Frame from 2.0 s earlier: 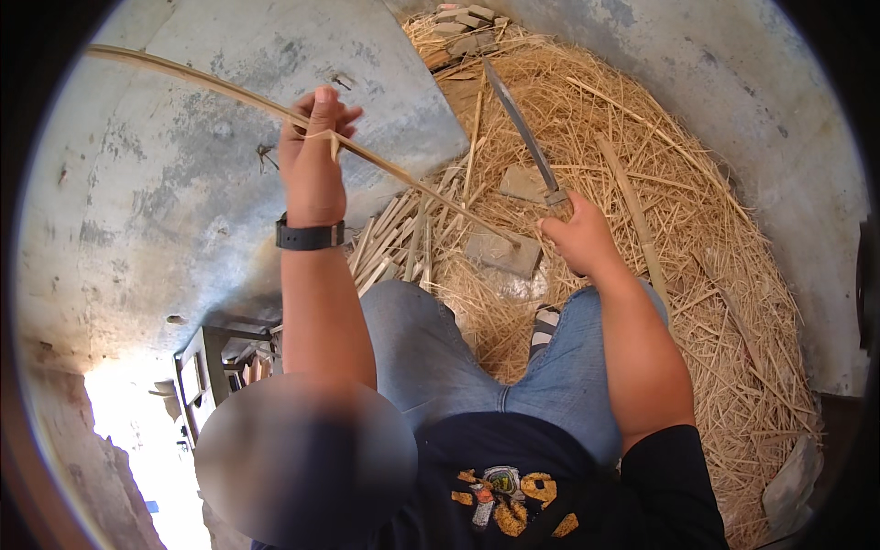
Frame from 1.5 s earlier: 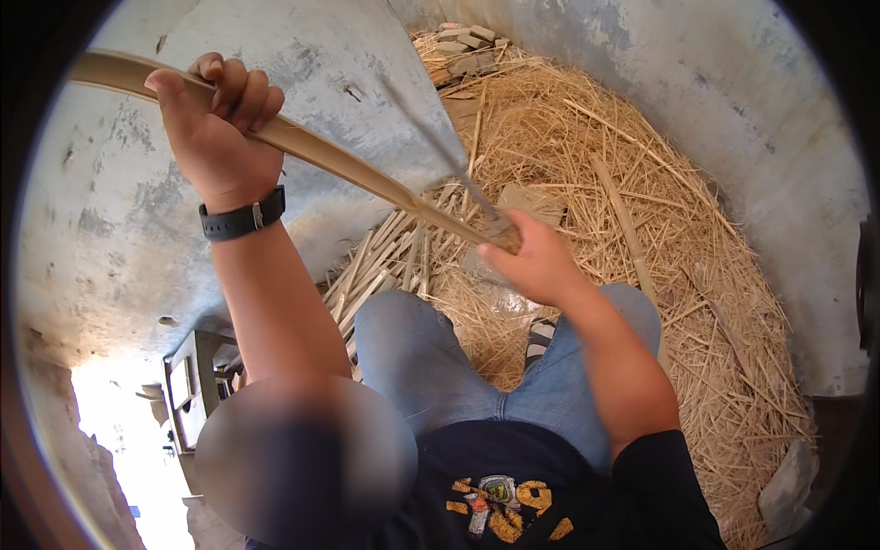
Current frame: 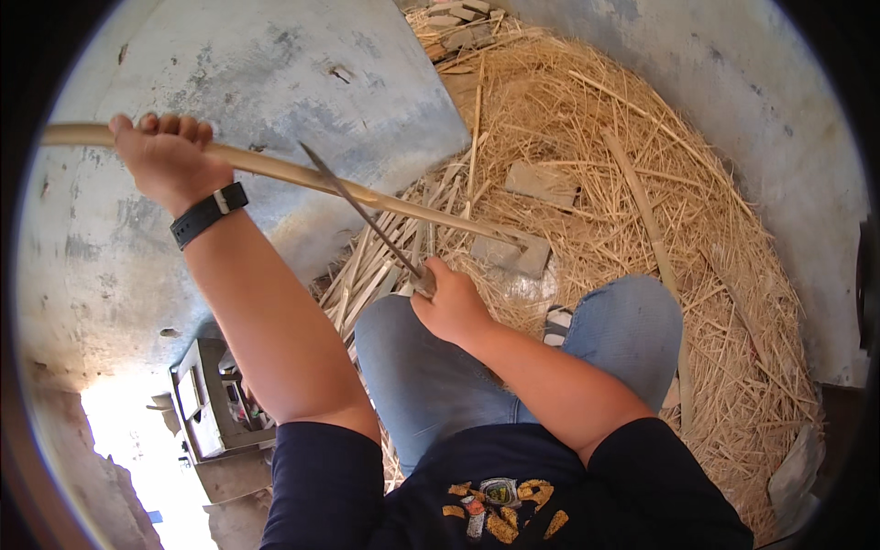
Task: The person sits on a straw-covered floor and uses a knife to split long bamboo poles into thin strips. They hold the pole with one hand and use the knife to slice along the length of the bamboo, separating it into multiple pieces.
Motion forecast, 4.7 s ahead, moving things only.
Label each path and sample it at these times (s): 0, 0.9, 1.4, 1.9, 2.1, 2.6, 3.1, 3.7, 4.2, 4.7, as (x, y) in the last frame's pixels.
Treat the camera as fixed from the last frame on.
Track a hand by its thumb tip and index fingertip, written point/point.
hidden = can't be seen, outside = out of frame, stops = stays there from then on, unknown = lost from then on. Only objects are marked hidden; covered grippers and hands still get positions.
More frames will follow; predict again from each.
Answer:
long split bamboo strip: (309, 179) (308, 186) (308, 187) (305, 188) (308, 183) (307, 187) (310, 190) (317, 200) (314, 186) (303, 197)
long-bladed knife: (371, 223) (367, 211) (368, 205) (371, 197) (414, 194) (370, 191) (403, 194) (363, 203) (395, 185) (428, 192)
left hand: (122, 124)/(154, 126) (122, 137)/(151, 144) (117, 135)/(146, 146) (118, 137)/(146, 146) (116, 128)/(148, 136) (108, 137)/(140, 150) (111, 137)/(143, 153) (104, 167)/(129, 183) (111, 129)/(143, 145) (106, 155)/(138, 170)
right hand: (420, 296)/(428, 277) (417, 291)/(416, 272) (425, 280)/(427, 262) (431, 274)/(427, 243) (445, 266)/(439, 237) (437, 274)/(430, 236) (447, 272)/(444, 247) (425, 289)/(420, 259) (444, 268)/(437, 241) (458, 269)/(459, 252)

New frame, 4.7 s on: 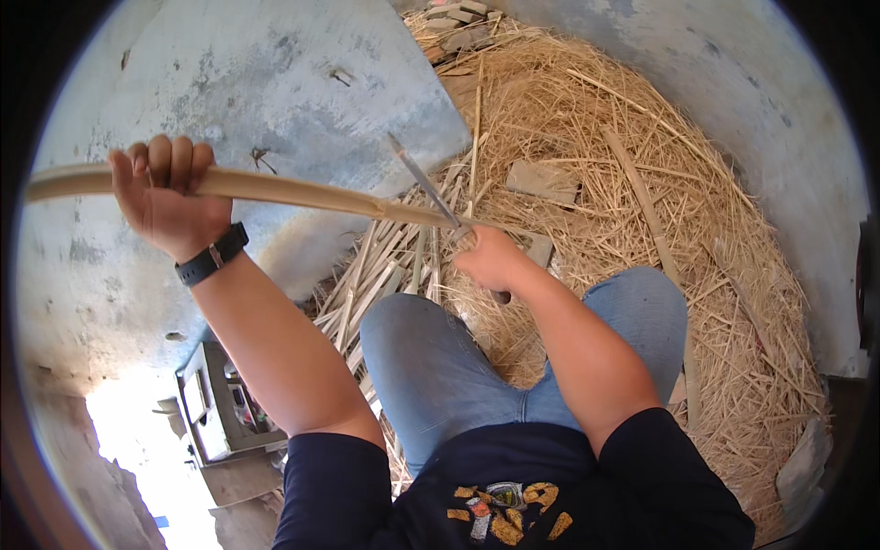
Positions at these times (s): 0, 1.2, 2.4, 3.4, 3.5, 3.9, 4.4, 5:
long split bamboo strip: (305, 194) (305, 212) (317, 206) (315, 203) (317, 210) (317, 212) (315, 208) (324, 198)
long-bladed knife: (429, 190) (374, 206) (408, 192) (414, 193) (410, 204) (407, 202) (361, 202) (434, 191)
left hand: (113, 154)/(144, 170) (92, 218)/(130, 218) (100, 195)/(137, 206) (105, 180)/(136, 195) (107, 188)/(138, 202) (106, 190)/(134, 205) (103, 185)/(132, 203) (123, 143)/(145, 176)
right hand: (460, 266)/(461, 249) (447, 276)/(439, 240) (455, 269)/(446, 235) (456, 268)/(451, 242) (452, 273)/(448, 242) (451, 269)/(448, 251) (431, 283)/(426, 258) (449, 268)/(453, 257)

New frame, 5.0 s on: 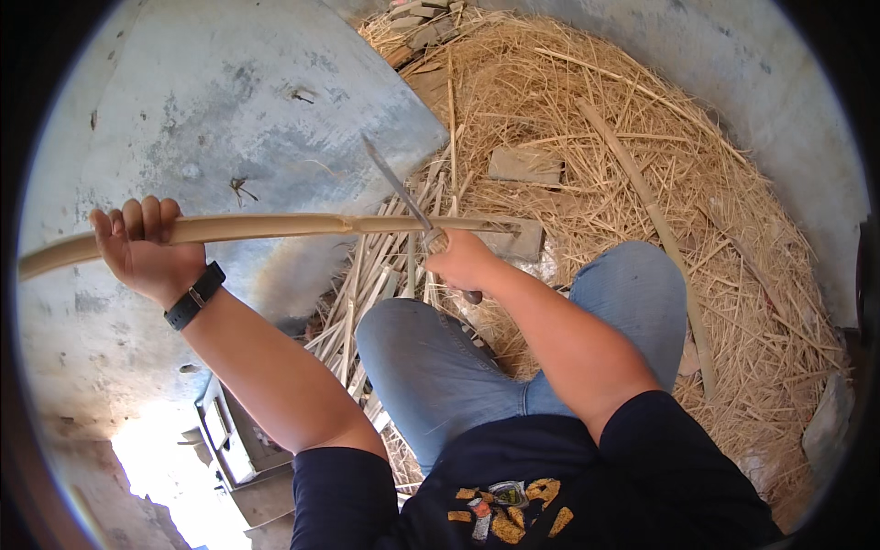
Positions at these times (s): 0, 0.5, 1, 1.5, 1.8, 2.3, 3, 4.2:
long split bamboo strip: (286, 224) (286, 232) (283, 234) (281, 233) (289, 228) (305, 247) (286, 230) (271, 231)
long-bladed knife: (404, 194) (383, 217) (347, 225) (356, 216) (428, 208) (416, 210) (378, 220) (368, 215)
left hand: (94, 211)/(120, 236) (96, 216)/(118, 236) (99, 225)/(114, 235) (97, 220)/(116, 242) (99, 222)/(121, 246) (66, 277)/(88, 294) (84, 238)/(100, 255) (98, 212)/(109, 238)
right hand: (429, 268)/(434, 257) (414, 281)/(416, 263) (413, 289)/(410, 269) (415, 280)/(414, 257) (451, 266)/(455, 252) (437, 265)/(443, 251) (414, 279)/(414, 263) (409, 264)/(411, 258)

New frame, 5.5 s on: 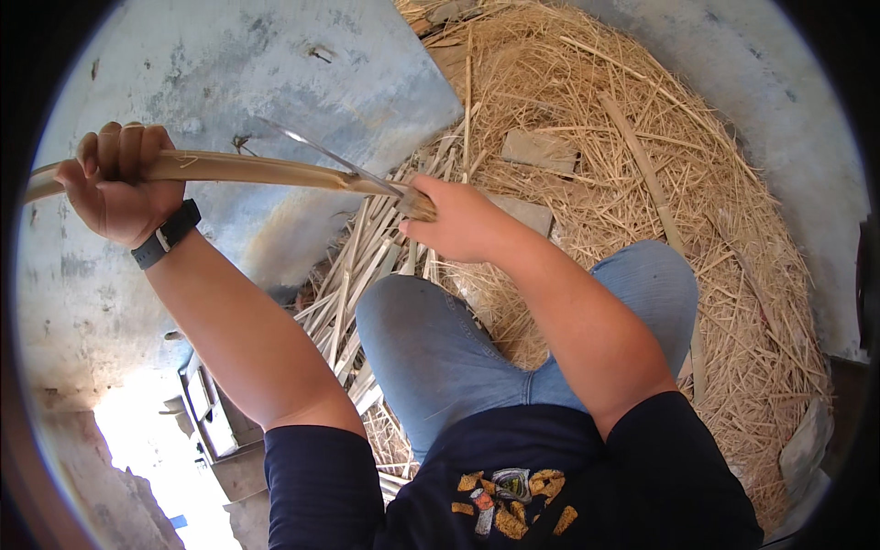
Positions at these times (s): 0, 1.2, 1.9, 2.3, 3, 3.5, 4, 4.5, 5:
long-bladed knife: (351, 166) (356, 180) (352, 179) (346, 177) (361, 175) (361, 170) (344, 164) (402, 166) (367, 166)
left hand: (65, 178)/(96, 180) (66, 179)/(92, 184) (82, 159)/(98, 179) (81, 161)/(99, 179) (53, 213)/(91, 190) (57, 184)/(96, 172) (56, 182)/(93, 173) (69, 142)/(100, 156) (83, 129)/(101, 155)
right hand: (414, 231)/(421, 200) (424, 247)/(426, 219) (430, 245)/(423, 214) (422, 247)/(415, 223) (442, 238)/(438, 201) (441, 236)/(443, 205) (432, 236)/(433, 204) (447, 232)/(450, 206) (438, 239)/(431, 207)

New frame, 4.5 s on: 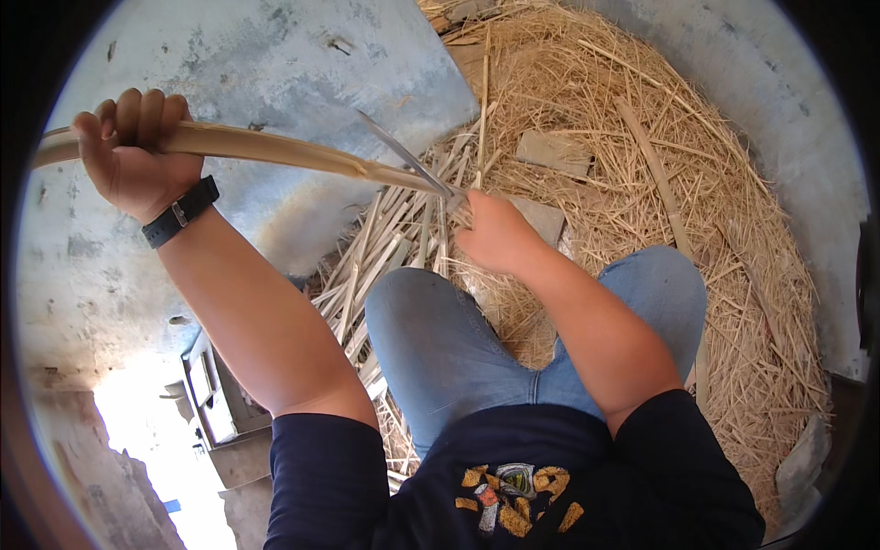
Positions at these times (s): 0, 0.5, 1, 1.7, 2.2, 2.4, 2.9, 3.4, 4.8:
long split bamboo strip: (300, 154) (297, 156) (290, 158) (289, 164) (291, 174) (293, 185) (287, 191) (294, 178) (285, 194)
long-bladed knife: (413, 161) (378, 160) (371, 158) (366, 168) (370, 175) (420, 186) (409, 192) (392, 185) (352, 202)
left hand: (80, 123)/(110, 139) (94, 111)/(112, 139) (92, 111)/(111, 143) (99, 104)/(112, 140) (104, 119)/(115, 151) (113, 133)/(122, 152) (110, 147)/(126, 163) (69, 221)/(118, 163) (85, 221)/(123, 187)
right hand: (456, 228)/(460, 202) (447, 235)/(441, 202) (436, 243)/(431, 211) (436, 244)/(436, 213) (434, 251)/(443, 231) (450, 252)/(458, 233) (453, 252)/(459, 234) (440, 246)/(449, 228) (421, 262)/(424, 243)

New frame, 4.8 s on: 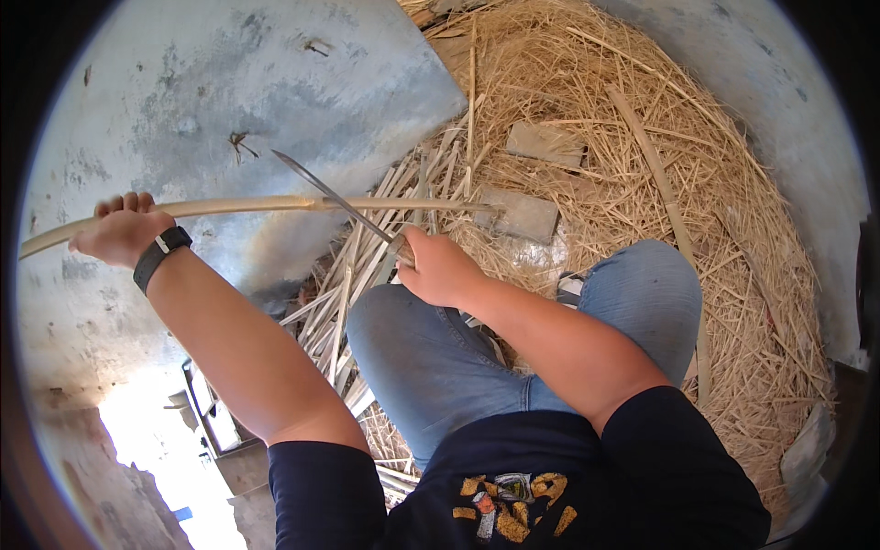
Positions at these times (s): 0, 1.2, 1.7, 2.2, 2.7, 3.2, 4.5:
long split bamboo strip: (272, 202) (280, 205) (276, 200) (297, 187) (293, 198) (291, 213) (249, 155)
long-bladed knife: (344, 205) (396, 184) (337, 184) (406, 195) (467, 209) (442, 210) (449, 175)
left hand: (76, 244)/(110, 207) (66, 275)/(95, 238) (62, 271)/(92, 237) (70, 221)/(99, 213) (98, 180)/(114, 205) (133, 220)/(107, 200) (115, 96)/(124, 119)
right hand: (416, 264)/(419, 245) (438, 246)/(441, 235) (417, 254)/(413, 231) (436, 255)/(436, 232) (472, 253)/(476, 240) (456, 258)/(460, 243) (457, 240)/(461, 227)

